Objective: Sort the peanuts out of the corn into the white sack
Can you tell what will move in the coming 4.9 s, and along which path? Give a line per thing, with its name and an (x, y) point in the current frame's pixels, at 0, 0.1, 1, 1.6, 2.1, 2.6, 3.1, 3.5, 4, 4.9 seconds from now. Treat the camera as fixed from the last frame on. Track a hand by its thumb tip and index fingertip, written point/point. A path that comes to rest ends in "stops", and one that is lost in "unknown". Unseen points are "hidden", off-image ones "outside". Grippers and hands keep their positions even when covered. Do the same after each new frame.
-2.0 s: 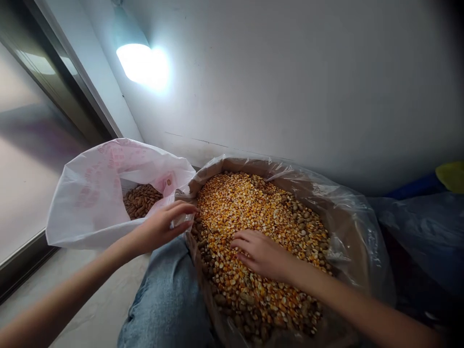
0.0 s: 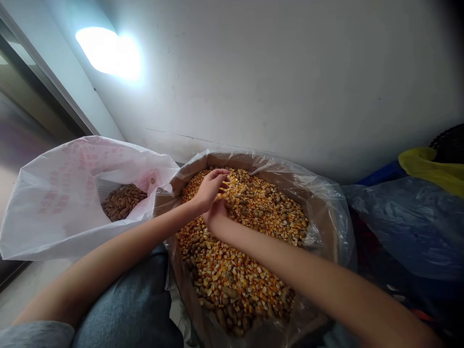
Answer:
handful of peanuts in shells: hidden hidden hidden (248, 208) (249, 193) (241, 181) (235, 183) (235, 181) stops
left hand: (227, 177)/(230, 174) (226, 177)/(229, 173) (222, 182)/(225, 179) (237, 199)/(235, 191) (241, 180)/(245, 174) (227, 165)/(236, 163) (223, 166)/(229, 161) (225, 167)/(231, 161) (227, 166)/(235, 160) (234, 163)/(241, 159)

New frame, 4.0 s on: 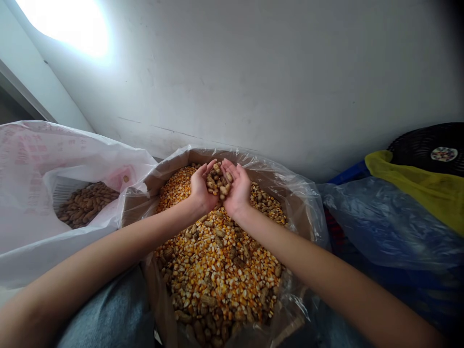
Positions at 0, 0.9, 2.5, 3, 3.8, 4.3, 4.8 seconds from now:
handful of peanuts in shells: (219, 181) (220, 181) (167, 157) hidden hidden hidden hidden
left hand: (209, 165)/(217, 158) (216, 161)/(224, 157) (159, 149)/(162, 141) (104, 146)/(74, 133) (191, 185)/(190, 177) (204, 183)/(205, 180) (217, 184)/(220, 179)
right hand: (238, 166)/(227, 160) (238, 165)/(224, 159) (208, 150)/(205, 149) (205, 155)/(204, 152) (202, 165)/(200, 162) (243, 173)/(236, 170) (236, 181)/(225, 179)

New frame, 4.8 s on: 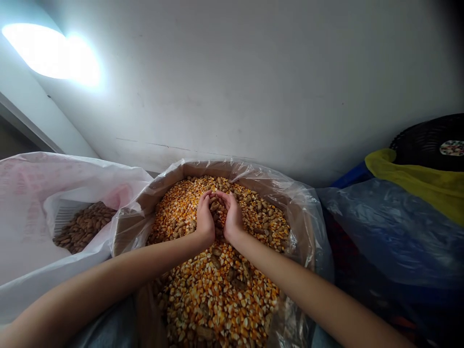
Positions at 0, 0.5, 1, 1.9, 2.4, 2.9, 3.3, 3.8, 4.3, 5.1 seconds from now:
handful of peanuts in shells: (218, 210) (218, 206) (219, 206) (209, 197) (205, 198) (202, 200) (204, 201) (205, 201) (200, 197) (206, 203)
left hand: (210, 198)/(214, 193) (208, 195)/(216, 190) (215, 195)/(220, 192) (204, 185)/(206, 180) (196, 180)/(197, 177) (189, 178)/(189, 175) (190, 180)/(191, 177) (191, 180)/(192, 176) (191, 180)/(192, 176) (196, 179)/(201, 176)
right hand: (230, 194)/(218, 192) (236, 189)/(225, 184) (244, 186)/(235, 185) (229, 192)/(219, 187) (220, 198)/(213, 194) (215, 200)/(210, 199) (218, 196)/(212, 194) (215, 195)/(210, 198) (215, 193)/(211, 197) (213, 205)/(210, 205)

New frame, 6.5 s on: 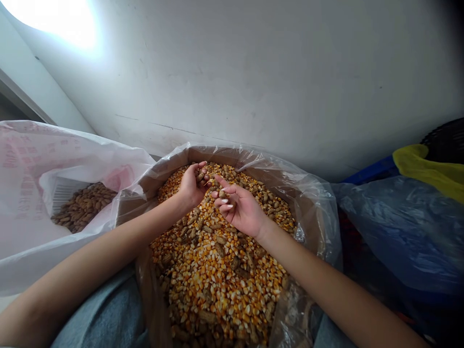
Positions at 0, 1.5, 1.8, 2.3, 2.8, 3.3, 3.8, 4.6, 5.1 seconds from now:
handful of peanuts in shells: (216, 190) (226, 189) (229, 190) (232, 192) (236, 199) (233, 199) (231, 208) (260, 190) (219, 220)
left hand: (202, 166)/(205, 163) (213, 176)/(212, 159) (215, 171)/(211, 162) (214, 166)/(212, 164) (227, 179)/(233, 169) (209, 165)/(212, 160) (240, 197)/(253, 187) (231, 182)/(243, 188) unknown
right hand: (225, 192)/(218, 177) (234, 186)/(232, 180) (235, 185)/(232, 179) (234, 185)/(231, 181) (230, 186)/(228, 183) (232, 187)/(227, 186) (227, 188)/(227, 188) (253, 171)/(255, 182) (208, 194)/(213, 210)

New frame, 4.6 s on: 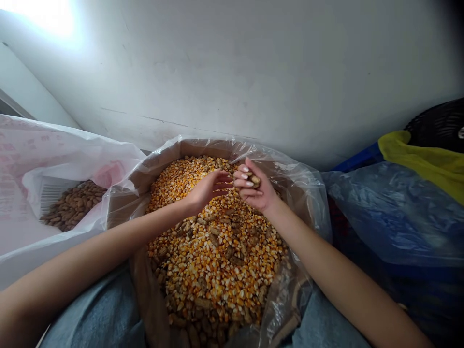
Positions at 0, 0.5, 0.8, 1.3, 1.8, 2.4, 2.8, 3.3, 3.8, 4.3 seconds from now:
handful of peanuts in shells: (251, 180) (209, 210) (211, 209) (206, 226) (222, 205) (252, 174) (251, 176) (249, 177) stops
small bunch of peanuts in shells: hidden hidden hidden hidden hidden hidden (239, 246) (234, 235) (224, 195) (219, 187)
right hand: (244, 162)/(246, 173) (197, 185)/(203, 202) (200, 186)/(206, 203) (185, 210)/(193, 227) (209, 186)/(215, 202) (253, 152)/(251, 165) (250, 155)/(248, 167) (248, 156)/(245, 168) stops

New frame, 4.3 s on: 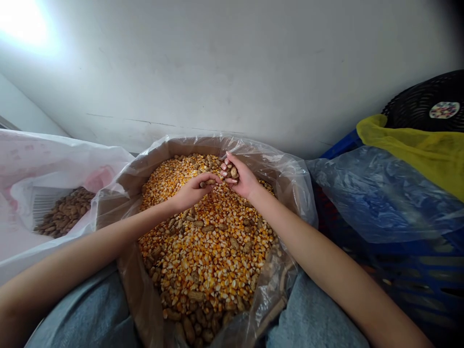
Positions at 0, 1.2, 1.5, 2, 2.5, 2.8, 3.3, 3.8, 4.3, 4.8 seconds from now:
handful of peanuts in shells: (231, 171) (229, 173) (230, 173) (227, 175) (228, 179) (229, 175) (228, 177) (226, 181) stops
small bunch of peanuts in shells: (207, 183) (200, 174) (202, 176) (94, 170) hidden hidden hidden hidden hidden hidden
left hand: (214, 187)/(222, 185) (198, 167)/(208, 161) (200, 171)/(207, 163) (104, 160)/(108, 149) (142, 199)/(148, 178) (180, 222)/(174, 191) (173, 209)/(165, 205) (183, 202)/(170, 204) (179, 209)/(174, 205) (178, 195)/(177, 197)
right hand: (230, 151)/(229, 163) (224, 156)/(225, 164) (224, 156)/(225, 165) (220, 159)/(223, 166) (221, 164)/(224, 170) (223, 160)/(225, 167) (221, 160)/(222, 167) (219, 166)/(220, 173) stops

